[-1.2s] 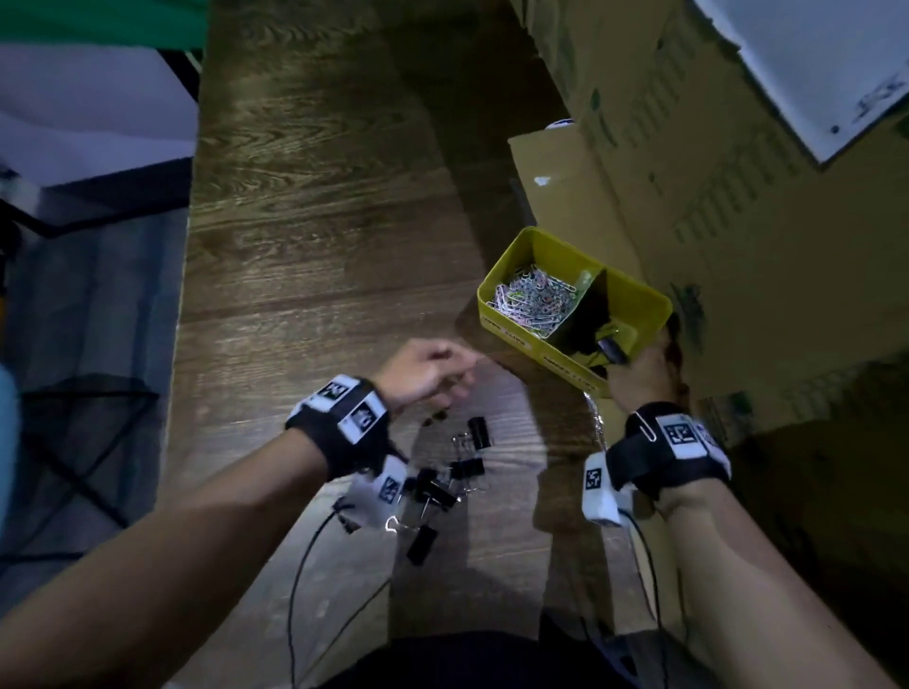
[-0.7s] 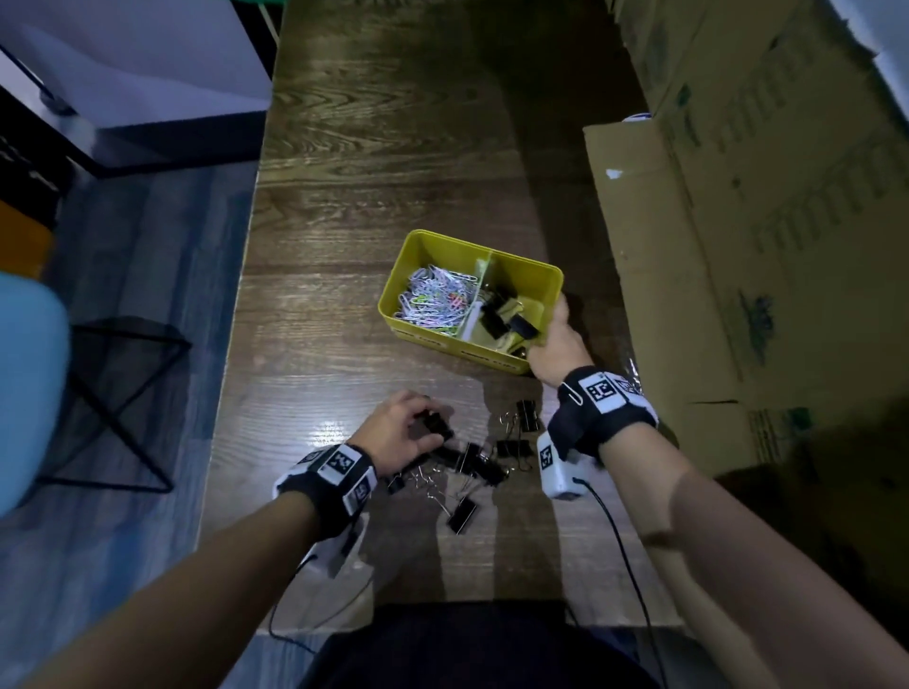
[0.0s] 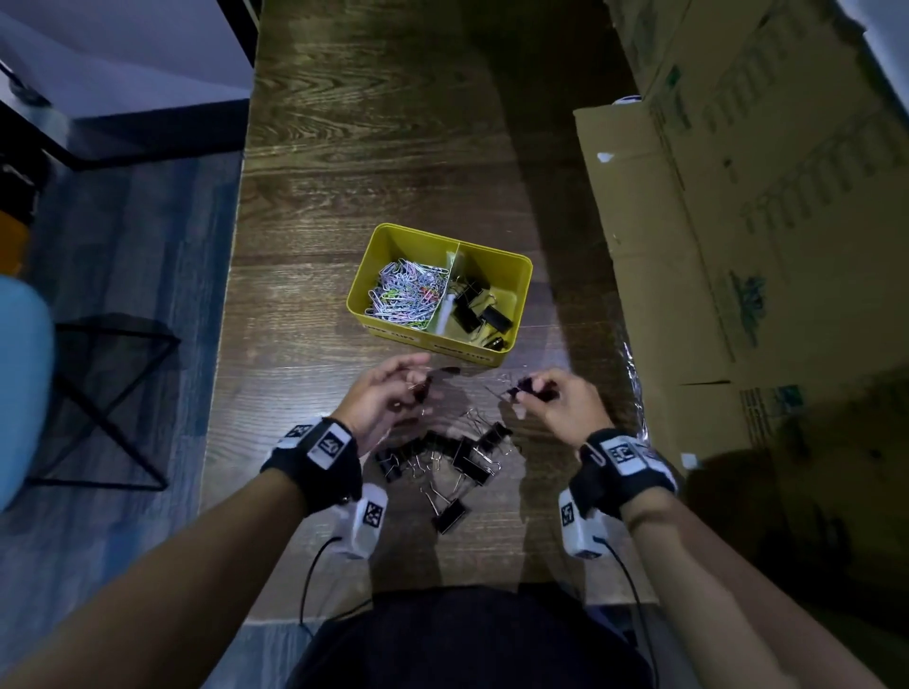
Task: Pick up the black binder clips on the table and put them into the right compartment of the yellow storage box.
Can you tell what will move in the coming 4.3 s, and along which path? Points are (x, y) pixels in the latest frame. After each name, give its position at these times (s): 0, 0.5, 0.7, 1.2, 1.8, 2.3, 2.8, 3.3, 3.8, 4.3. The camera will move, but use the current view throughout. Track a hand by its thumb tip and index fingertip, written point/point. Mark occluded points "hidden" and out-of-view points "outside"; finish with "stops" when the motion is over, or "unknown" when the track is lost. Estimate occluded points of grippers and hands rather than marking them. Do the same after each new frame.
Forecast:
bunch of black binder clips: (530, 388) (569, 385) (557, 396) (503, 423) (577, 381) (505, 301) hidden hidden hidden hidden
bunch of black binder clips: (419, 388) (445, 407) (444, 410) (441, 415) (390, 349) (471, 298) hidden hidden hidden hidden
black binder clip: hidden hidden hidden hidden (408, 450) (408, 450) (408, 450) (425, 447) (432, 426) (439, 432)
black binder clip: hidden hidden hidden hidden (388, 465) (388, 465) (388, 465) (373, 441) (359, 419) hidden
black binder clip: hidden hidden hidden (486, 466) (486, 466) (486, 466) (486, 466) (475, 457) (503, 424) hidden
left hand: (418, 401)/(432, 364) (458, 419)/(473, 423) (451, 437)/(452, 426) (444, 410)/(441, 401) (394, 331)/(413, 326) (484, 251)/(483, 267) (430, 393)/(427, 383) (412, 461)/(420, 413) (362, 436)/(387, 408) (436, 440)/(437, 408)
right hand: (520, 398)/(533, 397) (582, 392)/(555, 363) (552, 363)/(537, 382) (485, 440)/(502, 417) (566, 364)/(559, 355) (475, 231)/(472, 258) (459, 391)/(459, 372) (467, 471)/(463, 422) (504, 408)/(486, 427) (444, 468)/(470, 420)

